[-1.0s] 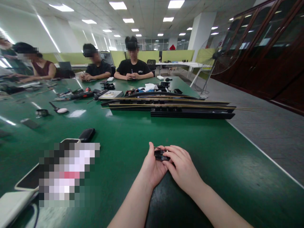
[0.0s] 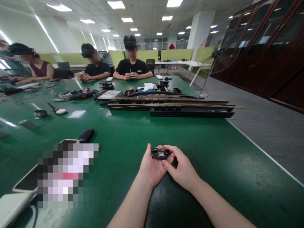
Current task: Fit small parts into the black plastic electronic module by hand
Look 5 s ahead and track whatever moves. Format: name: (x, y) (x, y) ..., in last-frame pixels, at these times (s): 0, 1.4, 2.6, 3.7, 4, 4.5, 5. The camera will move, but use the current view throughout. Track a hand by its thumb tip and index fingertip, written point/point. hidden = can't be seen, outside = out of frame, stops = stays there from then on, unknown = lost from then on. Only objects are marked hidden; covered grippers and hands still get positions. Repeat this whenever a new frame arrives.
right hand: (167, 161)/(163, 148) (167, 161)/(162, 149) (167, 161)/(163, 149) (166, 161)/(162, 152) (165, 161)/(161, 155) (166, 160)/(162, 153) (168, 156)/(166, 150)

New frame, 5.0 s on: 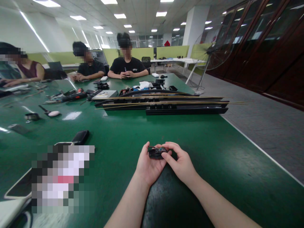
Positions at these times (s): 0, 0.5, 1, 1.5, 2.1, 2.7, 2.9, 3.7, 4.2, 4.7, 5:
small green circuit board: (162, 150) (166, 145) (171, 141) (175, 138) (178, 137) (177, 137) (177, 137) (176, 137) (158, 152) stops
right hand: (164, 153)/(162, 148) (168, 148)/(168, 143) (173, 143)/(173, 138) (177, 140)/(177, 137) (180, 138)/(180, 136) (180, 138)/(180, 137) (180, 138)/(180, 137) (177, 139)/(177, 136) (161, 160)/(156, 153) (169, 147)/(166, 141) (170, 143)/(166, 142)

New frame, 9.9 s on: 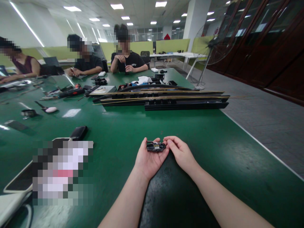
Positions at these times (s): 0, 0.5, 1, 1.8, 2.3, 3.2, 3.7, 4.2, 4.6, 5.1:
small green circuit board: (156, 148) (157, 147) (157, 147) (157, 148) (157, 148) (157, 149) (157, 146) (163, 140) (168, 137) (172, 133)
right hand: (168, 140)/(164, 140) (168, 140)/(164, 140) (168, 140)/(164, 140) (168, 140)/(164, 140) (167, 140)/(163, 140) (160, 153)/(157, 145) (160, 154)/(157, 149) (164, 143)/(163, 139) (169, 138)/(169, 136) (174, 134)/(173, 133)

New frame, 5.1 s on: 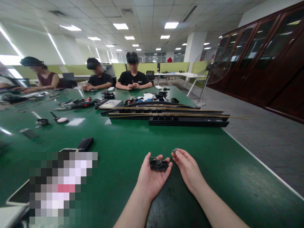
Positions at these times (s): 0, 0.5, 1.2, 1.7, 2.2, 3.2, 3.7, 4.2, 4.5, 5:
small green circuit board: (175, 150) (176, 150) (177, 150) (176, 149) (176, 150) (171, 153) (159, 163) stops
right hand: (177, 151)/(175, 150) (179, 150)/(178, 150) (179, 150)/(178, 150) (179, 150)/(178, 150) (179, 150)/(178, 150) (173, 155)/(173, 152) (161, 174)/(157, 167) (175, 154)/(169, 153) (171, 156)/(166, 156) (170, 156)/(165, 157)

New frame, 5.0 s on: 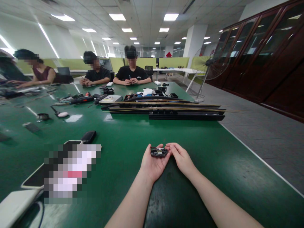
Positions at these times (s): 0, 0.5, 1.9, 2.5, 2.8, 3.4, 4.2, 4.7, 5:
right hand: (170, 145)/(166, 146) (170, 145)/(166, 146) (170, 145)/(166, 146) (170, 145)/(165, 146) (170, 145)/(166, 147) (170, 145)/(166, 146) (168, 148)/(164, 144) (162, 159)/(160, 153) (164, 153)/(163, 148)

